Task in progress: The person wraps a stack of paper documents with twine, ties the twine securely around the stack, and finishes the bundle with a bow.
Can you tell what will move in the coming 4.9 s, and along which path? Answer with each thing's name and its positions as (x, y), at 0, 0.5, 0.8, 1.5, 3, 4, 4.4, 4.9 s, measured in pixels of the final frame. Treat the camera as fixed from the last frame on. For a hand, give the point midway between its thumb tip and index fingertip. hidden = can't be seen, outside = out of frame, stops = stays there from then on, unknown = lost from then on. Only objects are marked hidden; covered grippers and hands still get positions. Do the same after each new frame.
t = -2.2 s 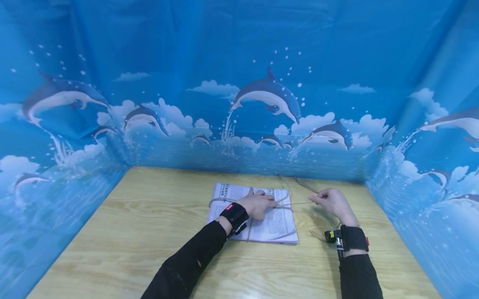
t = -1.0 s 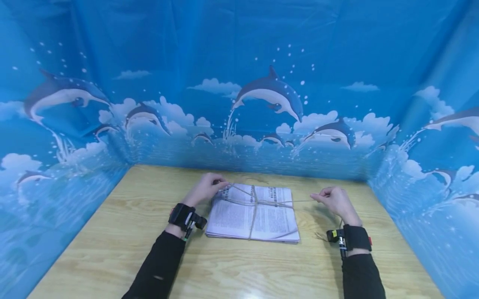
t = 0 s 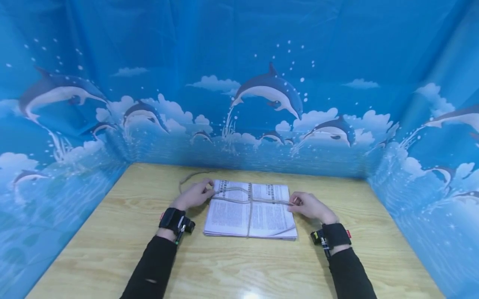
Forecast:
left hand: (213, 189) (203, 194) (203, 195) (208, 197) (208, 188) (211, 206) (215, 207) (218, 193)
right hand: (287, 206) (285, 207) (286, 204) (289, 200) (294, 230) (289, 206) (291, 204) (279, 206)

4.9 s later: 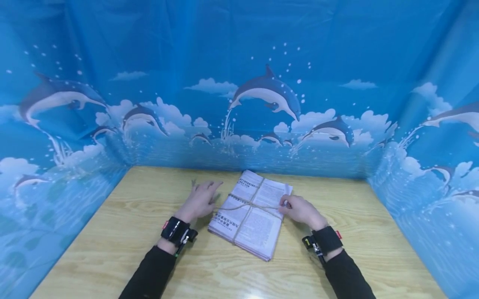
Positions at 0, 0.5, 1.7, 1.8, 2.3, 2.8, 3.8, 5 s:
left hand: (217, 194) (228, 207) (226, 199) (223, 201) (217, 201) (217, 200) (198, 196) (210, 165)
right hand: (279, 207) (271, 213) (280, 207) (279, 205) (274, 204) (277, 205) (295, 197) (291, 174)

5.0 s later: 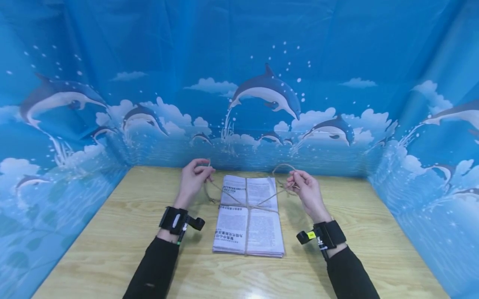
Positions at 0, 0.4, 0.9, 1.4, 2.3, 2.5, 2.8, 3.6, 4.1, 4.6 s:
left hand: (210, 165) (221, 157) (214, 161) (242, 171) (256, 174) (257, 175) (256, 176) (247, 167) (260, 177) (257, 180)
right hand: (291, 173) (293, 171) (291, 171) (266, 164) (257, 173) (258, 173) (259, 171) (260, 175) (258, 174) (256, 178)

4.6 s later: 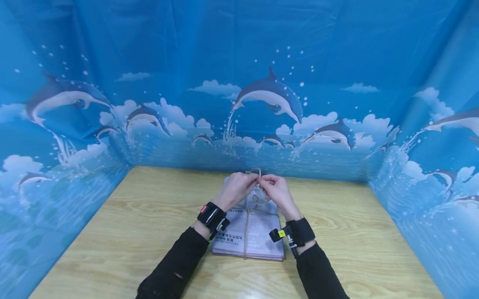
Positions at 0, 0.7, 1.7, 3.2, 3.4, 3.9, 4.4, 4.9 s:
left hand: (259, 182) (249, 188) (248, 183) (186, 191) (185, 196) (227, 194) (237, 201) (235, 199)
right hand: (257, 180) (255, 177) (257, 177) (287, 187) (287, 192) (259, 208) (258, 210) (259, 203)

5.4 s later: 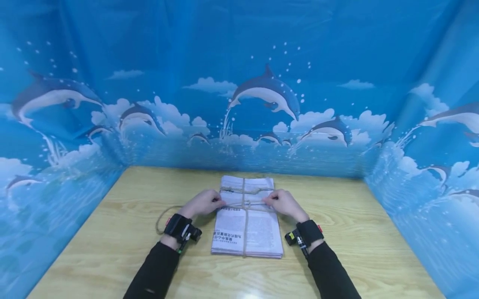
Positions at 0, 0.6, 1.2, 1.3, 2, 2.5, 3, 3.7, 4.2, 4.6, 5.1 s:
left hand: (221, 207) (212, 211) (208, 214) (209, 214) (215, 196) (238, 205) (236, 201) (249, 189) stops
right hand: (264, 204) (273, 206) (277, 202) (277, 202) (299, 186) (298, 182) (297, 184) (295, 170) (282, 144) (252, 151) (254, 178)

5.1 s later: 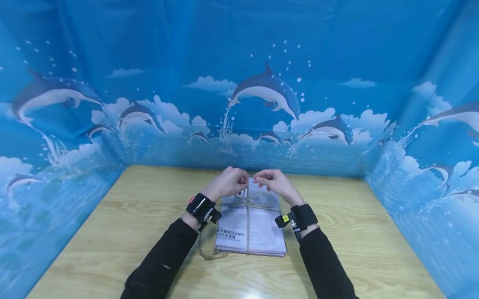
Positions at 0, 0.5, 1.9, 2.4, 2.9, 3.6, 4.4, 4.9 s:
left hand: (247, 187) (250, 184) (239, 199) (237, 193) (215, 164) (209, 156) (217, 159) (230, 168)
right hand: (254, 177) (247, 186) (247, 186) (249, 184) stops

